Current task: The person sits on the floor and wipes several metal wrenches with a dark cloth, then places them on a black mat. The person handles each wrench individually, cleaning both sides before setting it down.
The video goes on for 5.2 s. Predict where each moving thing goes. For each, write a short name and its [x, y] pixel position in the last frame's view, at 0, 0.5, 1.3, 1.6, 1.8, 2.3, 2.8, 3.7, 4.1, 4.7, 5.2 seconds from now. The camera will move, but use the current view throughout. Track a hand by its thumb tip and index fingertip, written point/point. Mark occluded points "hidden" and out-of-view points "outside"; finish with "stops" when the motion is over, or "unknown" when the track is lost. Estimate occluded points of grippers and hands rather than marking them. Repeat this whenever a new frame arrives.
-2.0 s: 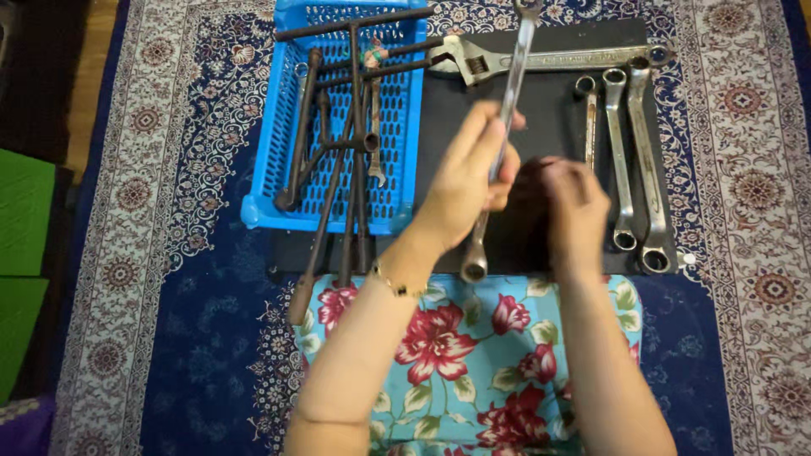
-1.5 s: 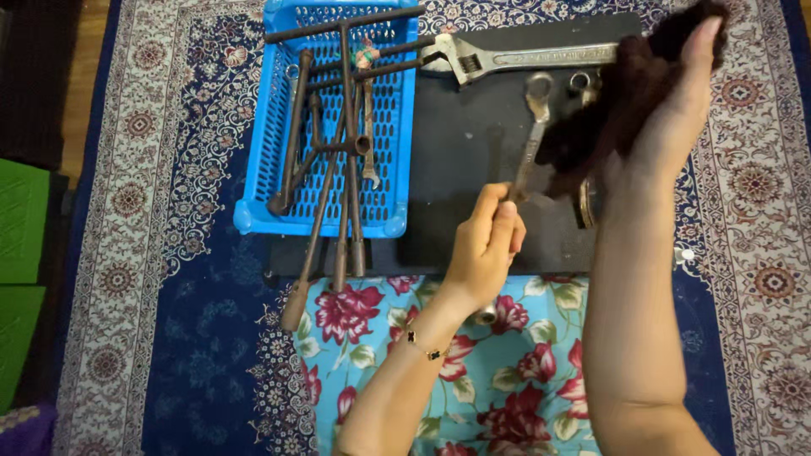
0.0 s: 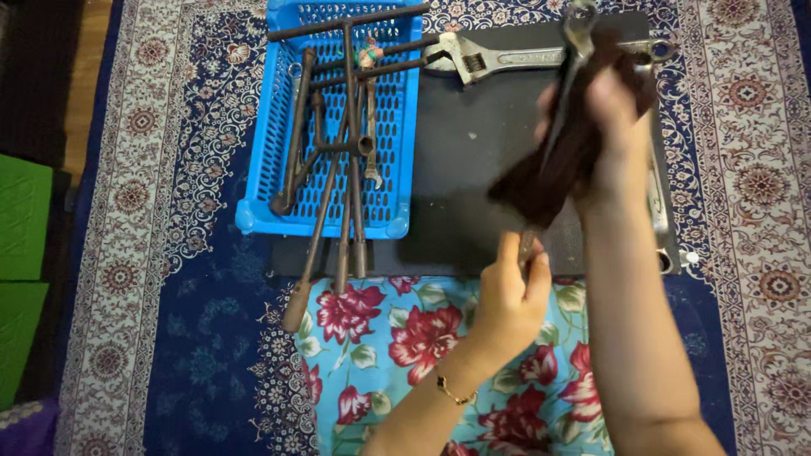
long shiny ring wrench: [549, 152] [503, 181] [531, 191] [527, 185] [538, 180] [566, 132] [556, 137] [496, 130] [497, 129] [498, 140] [519, 177]
dark brown cloth: [573, 133] [548, 236] [568, 95] [564, 87] [583, 88] [565, 155] [555, 197] [561, 234] [544, 260] [574, 240] [594, 76]
left hand: [543, 255]/[535, 245] [544, 309]/[549, 324] [527, 257]/[527, 273] [526, 259]/[524, 267] [530, 261]/[526, 263] [537, 257]/[539, 276] [475, 182]/[483, 190] [491, 96]/[508, 104] [488, 97]/[513, 95] [504, 157]/[528, 151] [513, 196]/[525, 217]
right hand: [595, 91]/[568, 74] [519, 243]/[496, 177] [555, 54]/[583, 33] [562, 48]/[580, 21] [589, 39]/[594, 28] [566, 109]/[561, 103] [531, 196]/[530, 175] [559, 220]/[549, 205] [556, 231]/[539, 209] [542, 227]/[575, 199] [596, 20]/outside

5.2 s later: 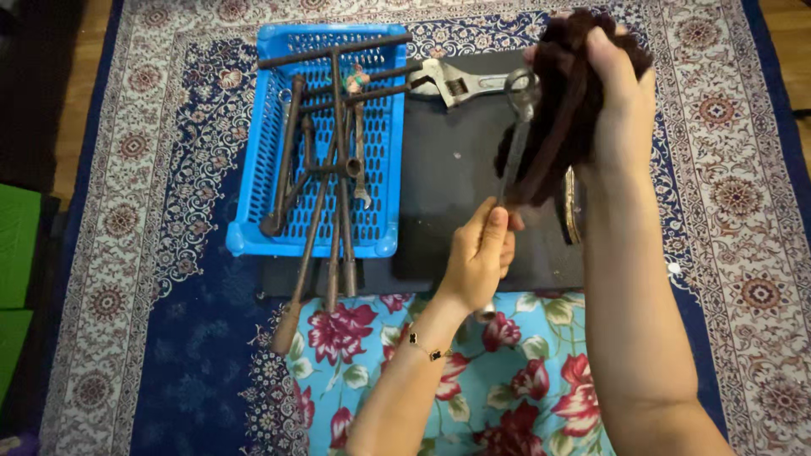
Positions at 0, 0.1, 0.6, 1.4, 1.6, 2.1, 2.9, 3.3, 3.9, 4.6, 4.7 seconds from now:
long shiny ring wrench: [504, 196] [503, 195] [505, 146] [513, 176] [503, 156] [508, 156] [504, 178] [501, 201] [504, 240] [494, 207] [482, 182]
dark brown cloth: [566, 104] [524, 136] [515, 175] [528, 123] [511, 151] [514, 156] [512, 217] [523, 245] [588, 274] [595, 117] [548, 124]
left hand: [500, 215]/[512, 234] [501, 210]/[513, 229] [520, 242]/[517, 234] [528, 255]/[516, 252] [522, 250]/[510, 249] [518, 250]/[505, 247] [524, 274]/[514, 247] [503, 170]/[506, 171] [492, 230]/[483, 240] [491, 224]/[492, 236] [487, 214]/[493, 232]
right hand: [565, 56]/[547, 34] [528, 96]/[520, 71] [493, 173]/[507, 132] [522, 93]/[533, 75] [492, 127]/[501, 109] [501, 130]/[529, 101] [488, 220]/[503, 194] [503, 251]/[504, 220] [573, 295]/[559, 249] [630, 85]/[609, 74] [596, 95]/[559, 90]

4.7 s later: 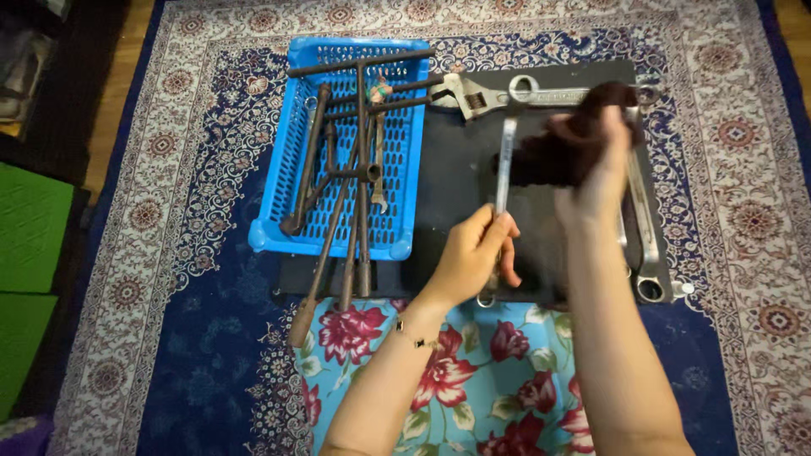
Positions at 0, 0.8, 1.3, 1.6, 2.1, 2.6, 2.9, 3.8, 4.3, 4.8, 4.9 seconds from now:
long shiny ring wrench: [502, 193] [500, 208] [503, 212] [503, 210] [488, 198] [500, 198] [494, 193] [510, 195] [492, 181] [510, 171] [520, 175]
dark brown cloth: [570, 139] [550, 130] [533, 145] [537, 146] [489, 165] [512, 163] [505, 178] [564, 127] [492, 175] [509, 197] [515, 192]
left hand: [505, 224]/[510, 242] [504, 234]/[504, 252] [510, 234]/[506, 249] [508, 232]/[505, 248] [497, 220]/[500, 239] [498, 222]/[497, 242] [498, 220]/[501, 238] [515, 237]/[510, 245] [506, 230]/[504, 237] [514, 246]/[503, 251] [516, 252]/[500, 264]
right hand: [620, 113]/[582, 106] [549, 118]/[551, 97] [529, 128]/[538, 115] [555, 118]/[570, 96] [532, 130]/[497, 118] [505, 153]/[497, 135] [493, 179]/[486, 165] [529, 124]/[584, 91] [496, 162]/[489, 145] [506, 195]/[504, 171] [519, 179]/[521, 155]

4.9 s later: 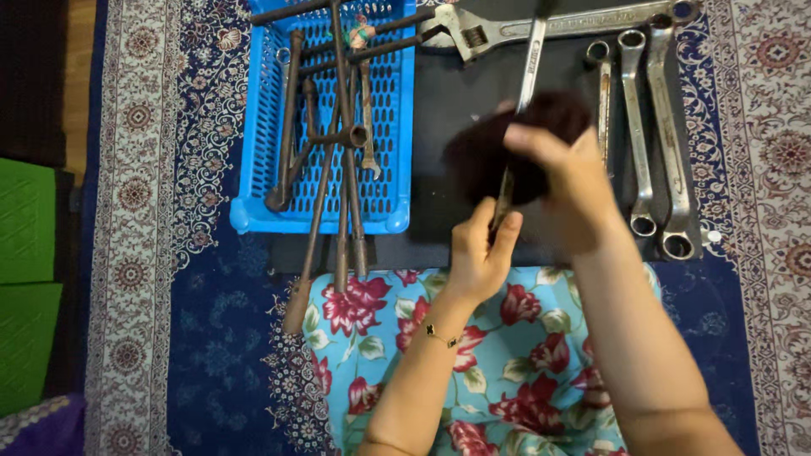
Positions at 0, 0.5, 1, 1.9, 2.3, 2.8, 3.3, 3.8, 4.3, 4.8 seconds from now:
long shiny ring wrench: [520, 127] [500, 127] [610, 171] [520, 210] [515, 201] [559, 155] [521, 150] [506, 139] [501, 145] [546, 166]
dark brown cloth: [513, 149] [504, 173] [568, 210] [574, 105] [515, 162] [582, 104] [535, 159] [508, 208] [512, 155] [596, 96]
left hand: [518, 217]/[502, 230] [520, 223]/[511, 223] [523, 224]/[508, 202] [516, 237]/[521, 261] [513, 226]/[523, 254] [545, 258]/[547, 265] [532, 255]/[526, 259] [515, 246]/[513, 241] [509, 254]/[508, 260] [538, 282]/[530, 283]
right hand: [517, 134]/[520, 103] [493, 182]/[494, 152] [582, 221]/[563, 203] [598, 73]/[576, 57] [561, 121]/[519, 108] [592, 84]/[564, 64] [524, 159]/[549, 112] [509, 197]/[503, 184] [509, 142]/[504, 133] [602, 80]/[591, 66]

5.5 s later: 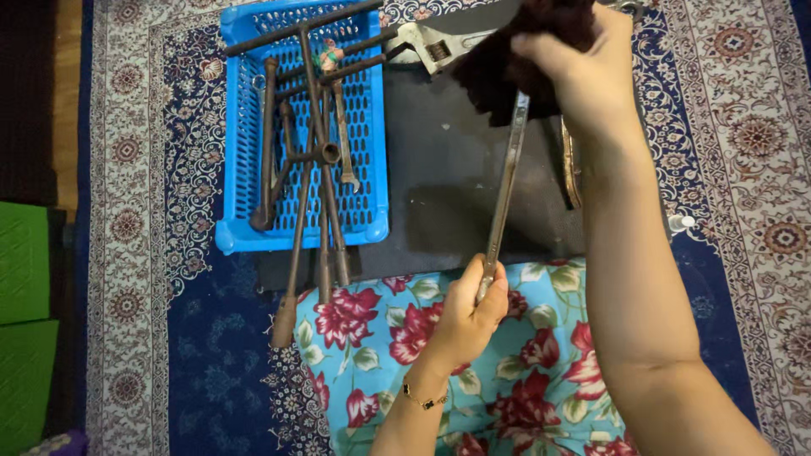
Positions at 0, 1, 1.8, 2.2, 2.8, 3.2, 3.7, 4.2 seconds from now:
long shiny ring wrench: [513, 152] [478, 183] [461, 166] [516, 150] [539, 134] [532, 137] [547, 144] [587, 140]
dark brown cloth: [526, 61] [503, 219] [545, 263] [570, 237] [623, 262] [682, 274] [577, 217] [625, 218]
left hand: [507, 279]/[504, 285] [470, 178]/[470, 172] [473, 163]/[477, 160] [527, 139]/[523, 130] [549, 119]/[537, 111] [540, 118]/[531, 117] [553, 132]/[546, 132] [564, 121]/[546, 119]
right hand: [535, 36]/[532, 18] [496, 220]/[482, 193] [524, 254]/[536, 245] [546, 215]/[561, 204] [602, 247]/[606, 231] [688, 227]/[679, 230] [546, 191]/[556, 173] [586, 167]/[588, 164]

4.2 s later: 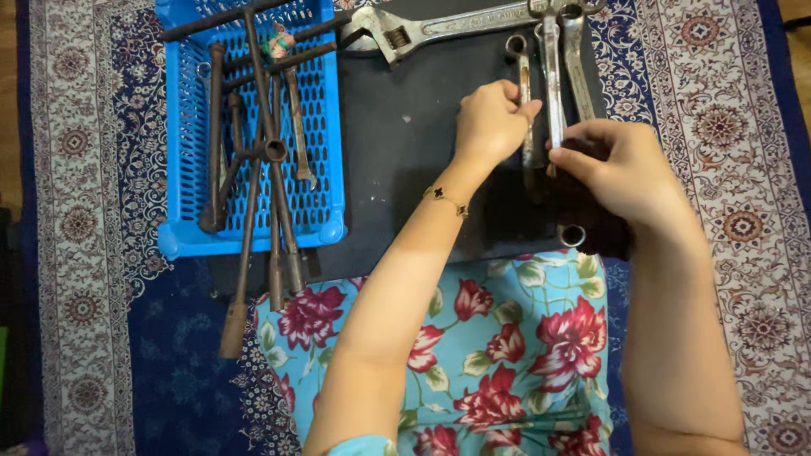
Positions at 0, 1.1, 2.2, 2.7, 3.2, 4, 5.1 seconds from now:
long shiny ring wrench: [558, 127] [530, 128] [530, 128] [530, 128] [530, 128] [508, 120] [547, 121]
dark brown cloth: [596, 209] [529, 345] [472, 349] stops
short rusty single-ring wrench: [526, 114] [506, 123] [505, 124] [495, 127] [481, 127] [458, 130] [479, 125]
medium silver ring wrench: [560, 114] [560, 114] [560, 114] [560, 114] [552, 111] [484, 131] [522, 124]
left hand: [535, 104]/[517, 102] [527, 108]/[502, 103] [517, 116]/[487, 75] [503, 120]/[478, 82] [489, 124]/[470, 99] [460, 120]/[450, 113] [483, 113]/[473, 106]
right hand: [556, 156]/[558, 152] [490, 325]/[485, 301] [568, 217]/[586, 205] [580, 186]/[592, 180] [555, 126]/[568, 128] [485, 135]/[502, 131] [523, 130]/[536, 117]

